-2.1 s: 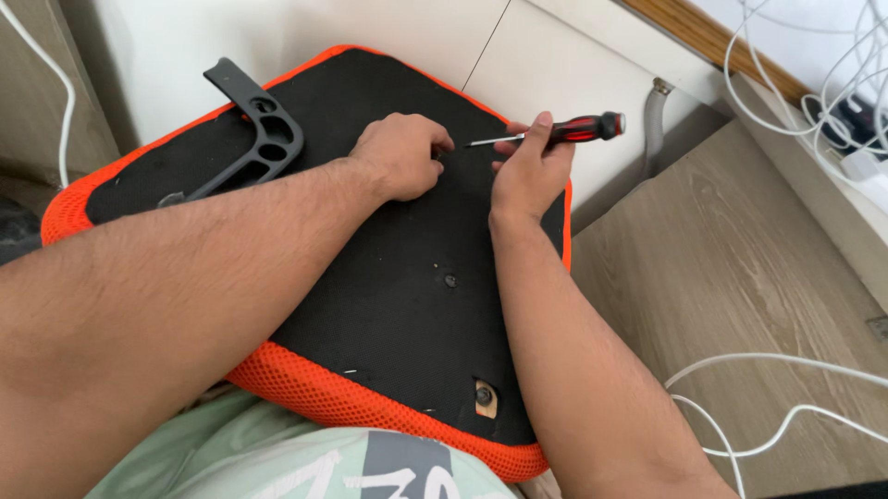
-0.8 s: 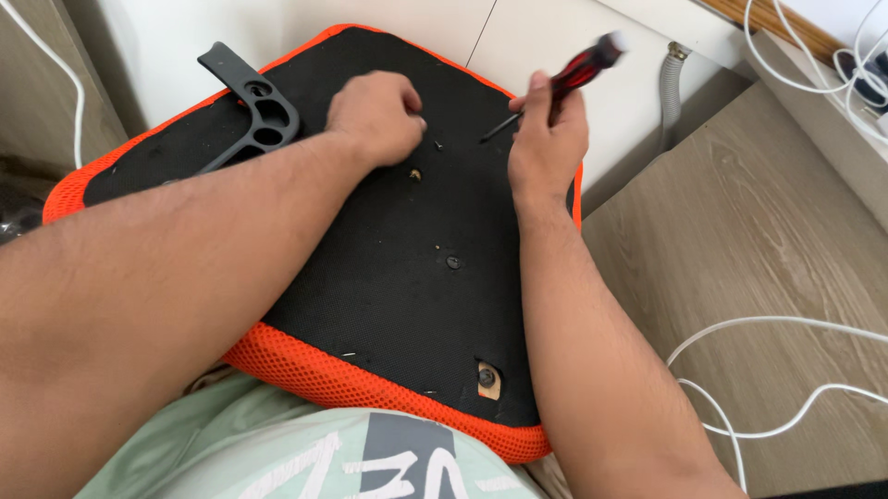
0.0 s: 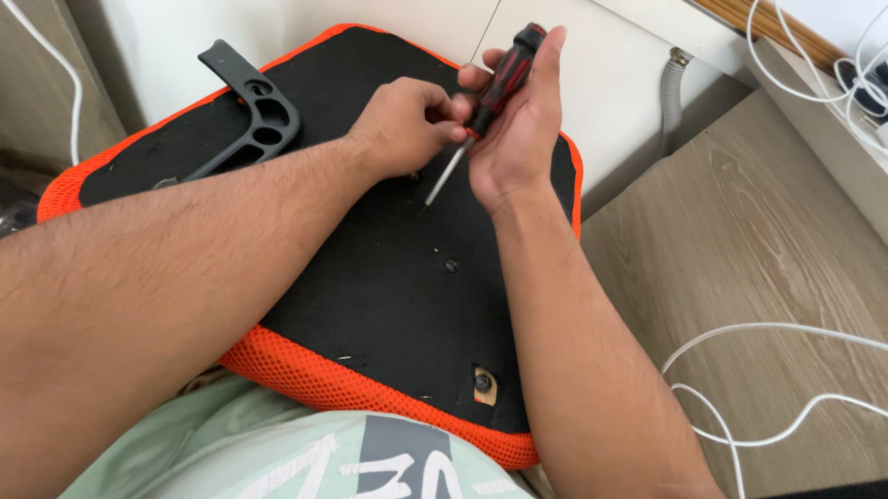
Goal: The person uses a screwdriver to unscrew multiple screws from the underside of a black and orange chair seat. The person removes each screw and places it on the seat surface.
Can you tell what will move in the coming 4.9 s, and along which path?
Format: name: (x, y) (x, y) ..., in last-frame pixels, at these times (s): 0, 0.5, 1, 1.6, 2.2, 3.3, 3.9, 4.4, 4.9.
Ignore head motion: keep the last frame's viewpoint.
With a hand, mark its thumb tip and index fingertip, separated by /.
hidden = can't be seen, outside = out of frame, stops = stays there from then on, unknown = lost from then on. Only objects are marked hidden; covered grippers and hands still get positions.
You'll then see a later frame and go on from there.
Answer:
red and black screwdriver: (494, 100) (535, 108) (538, 116) (524, 130) (560, 167) (550, 147) (546, 143) stops
left hand: (463, 131)/(455, 120) (455, 120)/(454, 115) outside (446, 233)/(464, 223) (449, 272)/(444, 260) (452, 261)/(454, 256) (456, 273)/(446, 251) (446, 258)/(454, 254) (457, 269)/(437, 256)
right hand: (575, 40)/(491, 64) (606, 37)/(525, 96) (612, 52)/(531, 108) (629, 46)/(522, 85) (636, 130)/(577, 134) (604, 118)/(558, 124) (600, 113)/(556, 122) stops

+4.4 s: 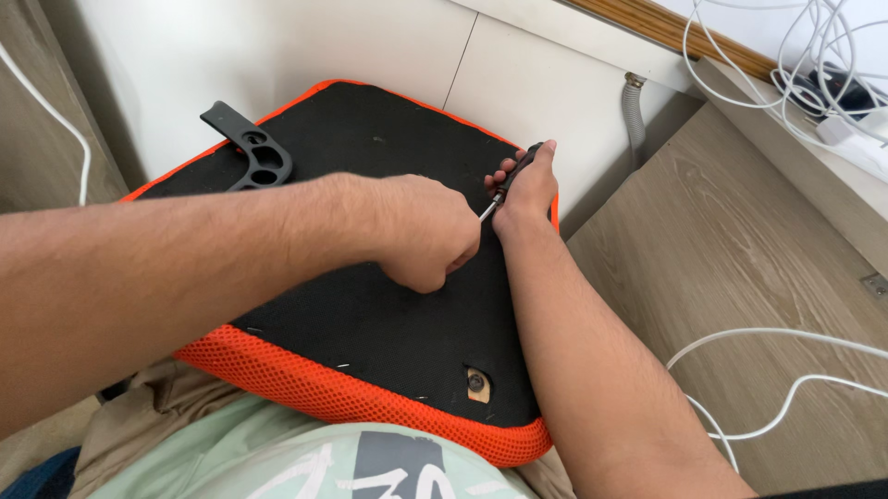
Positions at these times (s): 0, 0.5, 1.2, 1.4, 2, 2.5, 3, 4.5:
red and black screwdriver: (512, 175) (512, 176) (512, 176) (513, 187) (509, 175) (544, 159) (529, 124) (533, 114)
left hand: (426, 277)/(434, 275) (437, 287)/(419, 277) (462, 266)/(440, 256) (472, 189)/(459, 204) (382, 109)/(381, 122) (419, 134)/(420, 140) (464, 140)/(459, 149) (456, 149)/(450, 144)
right hand: (554, 144)/(520, 156) (554, 143)/(520, 154) (553, 143)/(520, 155) (561, 148)/(534, 160) (539, 145)/(523, 146) (620, 123)/(593, 117) (554, 86)/(542, 103) (529, 101)/(519, 106)

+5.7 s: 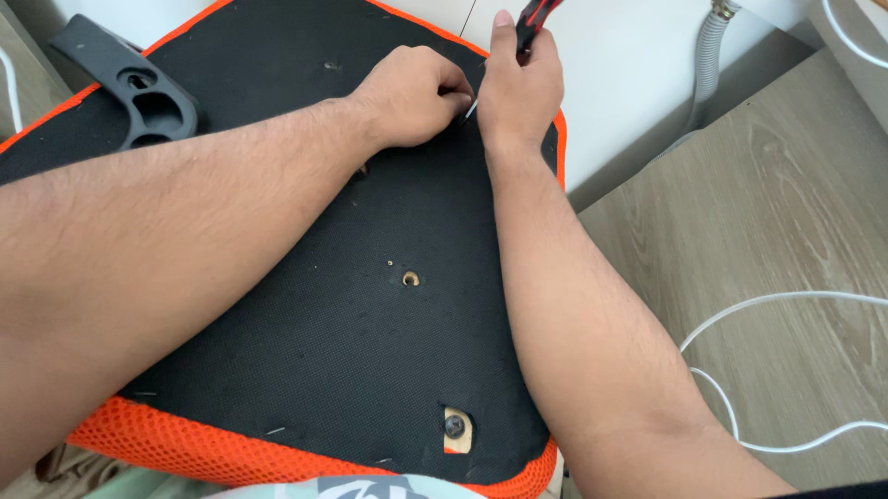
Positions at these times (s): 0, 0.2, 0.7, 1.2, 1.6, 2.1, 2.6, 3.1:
red and black screwdriver: (523, 36) (549, 36) (541, 28) (516, 23) (531, 16) (527, 13) (514, 5) (515, 5)
right hand: (508, 19)/(501, 51) (549, 8)/(528, 33) (536, 9)/(517, 28) outside/(504, 0) (518, 10)/(500, 23) (510, 9)/(498, 20) (504, 14)/(494, 12) (502, 13)/(500, 2)

